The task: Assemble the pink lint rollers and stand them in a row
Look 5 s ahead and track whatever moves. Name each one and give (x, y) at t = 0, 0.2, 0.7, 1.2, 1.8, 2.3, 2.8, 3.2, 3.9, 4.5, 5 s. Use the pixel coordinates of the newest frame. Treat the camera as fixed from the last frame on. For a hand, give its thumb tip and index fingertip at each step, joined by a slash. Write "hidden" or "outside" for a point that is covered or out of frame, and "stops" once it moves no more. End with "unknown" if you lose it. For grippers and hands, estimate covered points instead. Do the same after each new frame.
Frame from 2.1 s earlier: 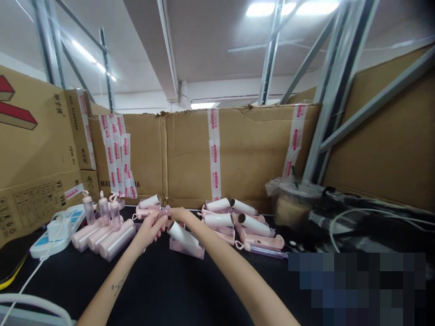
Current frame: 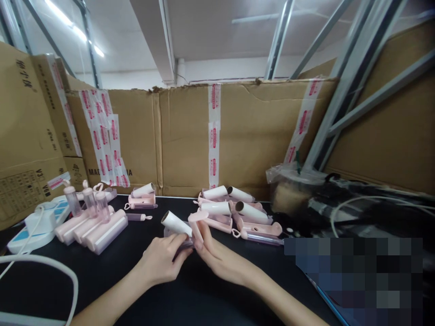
clear purple handle with pink loop: (182, 244) (184, 248) (168, 230) (157, 271) (146, 273) stops
pink roller frame: (198, 232) (197, 233) (187, 223) (190, 270) (179, 264) stops
white adhesive roll: (177, 224) (177, 224) (177, 224) (194, 222) (182, 225) (166, 233) (174, 249) (171, 251) (159, 225) (176, 221) (182, 222)
round pink end cap: hidden hidden hidden hidden hidden hidden (183, 229) (181, 231) (153, 204) (161, 216) (164, 210)
round pink end cap: hidden hidden hidden hidden hidden hidden hidden hidden (200, 210) (191, 225) (200, 231)
left hand: (188, 250)/(190, 241) (192, 250)/(194, 252) (175, 233)/(180, 223) (178, 266)/(179, 263) (176, 232)/(173, 222) (170, 214)/(169, 212) (187, 241)/(181, 225) (183, 232)/(183, 216) (153, 206)/(162, 206) (166, 213)/(171, 214) (168, 215)/(168, 206)
right hand: (196, 240)/(191, 220) (196, 244)/(188, 230) (210, 213)/(196, 200) (198, 226)/(197, 215) (187, 221)/(184, 218) (196, 226)/(194, 226) (186, 221)/(181, 223) (185, 222)/(187, 214) (195, 217)/(197, 213) (188, 226)/(191, 213) (189, 232)/(191, 213)

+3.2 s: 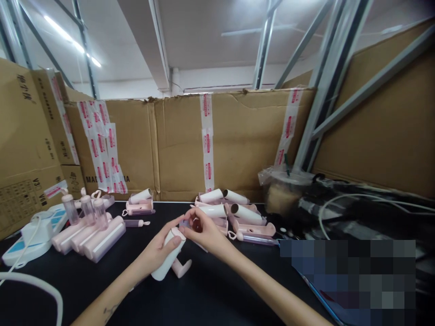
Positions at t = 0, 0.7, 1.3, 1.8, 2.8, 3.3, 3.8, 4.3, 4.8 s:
clear purple handle with pink loop: (144, 275) (144, 275) (144, 275) (144, 275) (171, 248) (170, 261) (168, 288) (170, 290) (172, 286)
pink roller frame: (178, 266) (178, 266) (178, 266) (178, 266) (187, 231) (187, 234) (178, 251) (180, 256) (177, 246)
white adhesive roll: (168, 254) (156, 229) (173, 224) (178, 224) (191, 214) (191, 217) (177, 236) (177, 241) (176, 233)
round pink end cap: (178, 234) (150, 209) (159, 220) (161, 214) hidden hidden hidden hidden hidden
round pink end cap: hidden (196, 213) (187, 228) (196, 233) hidden hidden hidden hidden hidden
left hand: (179, 235)/(180, 220) (150, 210)/(159, 211) (163, 217)/(168, 218) (165, 218)/(165, 210) (179, 249)/(172, 223) (163, 218)/(160, 213) (172, 225)/(171, 227) (173, 230)/(170, 233) (171, 228)/(168, 225)
right hand: (182, 225)/(183, 217) (191, 220)/(194, 216) (184, 228)/(187, 216) (185, 234)/(186, 216) (205, 211)/(198, 205) (205, 212)/(197, 208) (193, 225)/(189, 238) (192, 229)/(195, 248) (202, 222)/(199, 223)

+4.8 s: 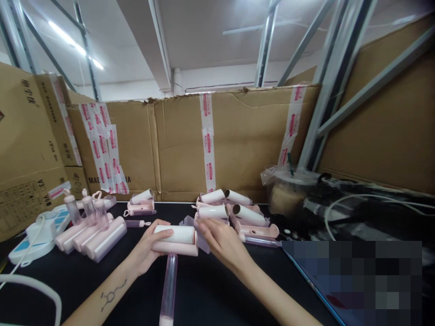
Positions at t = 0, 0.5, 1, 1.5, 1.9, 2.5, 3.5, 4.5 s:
clear purple handle with pink loop: (169, 288) (213, 198) (190, 213) (182, 223) (138, 224) (131, 209) stops
pink roller frame: (175, 248) (194, 214) (184, 236) (181, 244) (142, 241) (134, 226) stops
white adhesive roll: (175, 235) (192, 226) (188, 248) (182, 255) (144, 251) (139, 232) stops
translucent purple roller cover: (198, 235) (198, 235) (191, 257) (183, 260) (144, 257) (141, 235) stops
clear purple handle with heart loop: (135, 224) (135, 224) (135, 224) (135, 224) (146, 222) (160, 220) (191, 245) (182, 233)
clear purple handle with heart loop: hidden hidden hidden hidden hidden (170, 215) (200, 237) (200, 237)
pink roller frame: (212, 227) (212, 227) (212, 227) (212, 227) (212, 227) (212, 227) (207, 229) (203, 221)
left hand: (170, 229)/(167, 226) (164, 220)/(174, 219) (180, 260)/(176, 228) (174, 261)/(174, 237) (130, 258)/(133, 239) (129, 238)/(124, 222) (188, 249)/(196, 240) (188, 234)/(190, 225)
right hand: (201, 224)/(198, 224) (200, 220)/(196, 214) (191, 231)/(189, 233) (191, 239)/(186, 226) (148, 222)/(145, 214) (168, 225)/(167, 218) (217, 233)/(215, 233) (204, 217)/(197, 210)

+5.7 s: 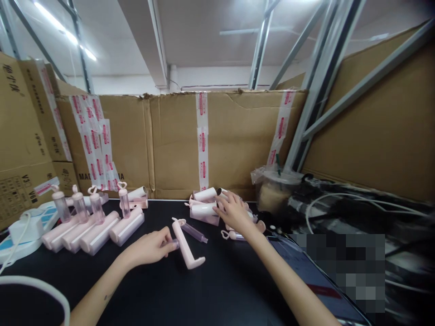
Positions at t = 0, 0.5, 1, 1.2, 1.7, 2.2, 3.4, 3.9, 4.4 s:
clear purple handle with heart loop: (167, 247) (158, 275) (158, 275) (158, 275) (158, 275) (158, 275) (158, 275) (162, 273) (167, 261)
pink roller frame: (185, 245) (184, 255) (184, 255) (184, 255) (184, 255) (184, 255) (184, 255) (186, 254) (181, 227)
white adhesive roll: (204, 209) (185, 208) (165, 220) (169, 229) (172, 246) (170, 237) (168, 222) (194, 204) (185, 211)
round pink end cap: hidden hidden hidden (191, 210) (178, 218) (170, 212) (152, 217) hidden hidden
round pink end cap: hidden hidden hidden hidden hidden hidden (183, 225) (212, 206) hidden
left hand: (176, 244)/(171, 246) (176, 225)/(175, 226) (164, 209)/(165, 212) (172, 218)/(170, 216) (182, 232)/(181, 230) (175, 222)/(175, 221) (163, 210)/(165, 212) (177, 266)/(175, 230) (185, 239)/(169, 215)
right hand: (215, 206)/(212, 198) (198, 217)/(202, 207) unknown

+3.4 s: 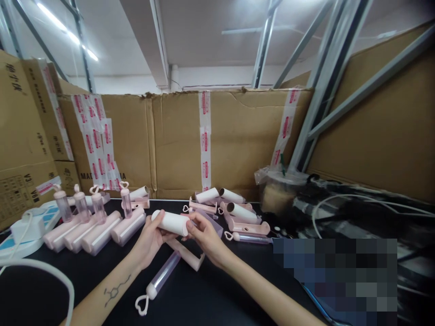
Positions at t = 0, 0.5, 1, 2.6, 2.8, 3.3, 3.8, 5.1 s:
clear purple handle with heart loop: (163, 274) (165, 276) (171, 264) (176, 284) (175, 285) (174, 290) (173, 300) (190, 228)
pink roller frame: (187, 255) (189, 257) (185, 229) (181, 243) (180, 244) (180, 246) (169, 226) (177, 215)
white adhesive roll: (171, 223) (197, 205) (188, 212) (179, 229) (178, 229) (178, 232) (165, 219) (169, 207)
round pink end cap: (186, 226) (216, 207) hidden hidden hidden hidden hidden hidden
left hand: (166, 211)/(168, 212) (179, 268)/(177, 231) (188, 241)/(172, 215) (171, 218)/(171, 219) (171, 219)/(173, 219) (172, 222)/(175, 222) (161, 214)/(159, 211) (171, 219)/(160, 206)
right hand: (188, 220)/(185, 219) (210, 197)/(208, 201) (202, 206)/(199, 207) (192, 221)/(196, 235) (190, 222)/(194, 232) (190, 225)/(204, 237) (202, 227)/(187, 208) (188, 231)/(185, 221)

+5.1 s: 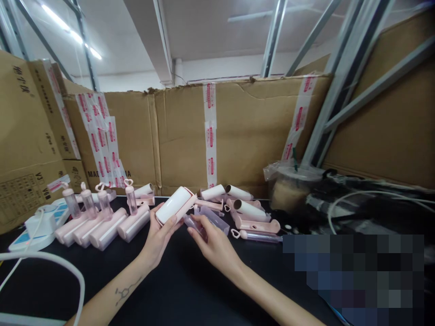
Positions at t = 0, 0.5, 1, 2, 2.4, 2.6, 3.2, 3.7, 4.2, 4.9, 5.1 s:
clear purple handle with heart loop: (195, 226) (196, 227) (204, 240) (213, 193) (212, 198) (212, 199) (167, 204) (139, 208) stops
pink roller frame: (181, 213) (182, 214) (185, 218) (211, 213) (210, 216) (210, 217) (160, 224) (139, 229) stops
white adhesive roll: (173, 205) (175, 207) (177, 210) (207, 221) (207, 223) (207, 224) (161, 235) (143, 235) stops
translucent purple roller cover: (215, 219) (215, 219) (215, 219) (215, 219) (212, 229) (211, 232) (161, 242) (145, 239) stops
pink roller frame: hidden hidden hidden hidden hidden hidden hidden hidden hidden (178, 222) (194, 227)
white adhesive roll: (143, 190) (143, 190) (143, 190) (143, 190) (143, 190) (143, 190) (143, 190) (143, 190) (146, 195) (155, 209) (155, 209)
left hand: (175, 217)/(164, 203) (179, 220)/(169, 210) (181, 222)/(172, 214) (172, 218)/(180, 218) (173, 220)/(181, 221) (173, 220)/(181, 221) outside (187, 316)/(200, 316) (189, 311)/(201, 311) (199, 291)/(201, 295) (190, 239)/(190, 227)
right hand: (193, 229)/(190, 219) (194, 228)/(189, 221) (194, 223)/(194, 239) (207, 207)/(212, 206) unknown

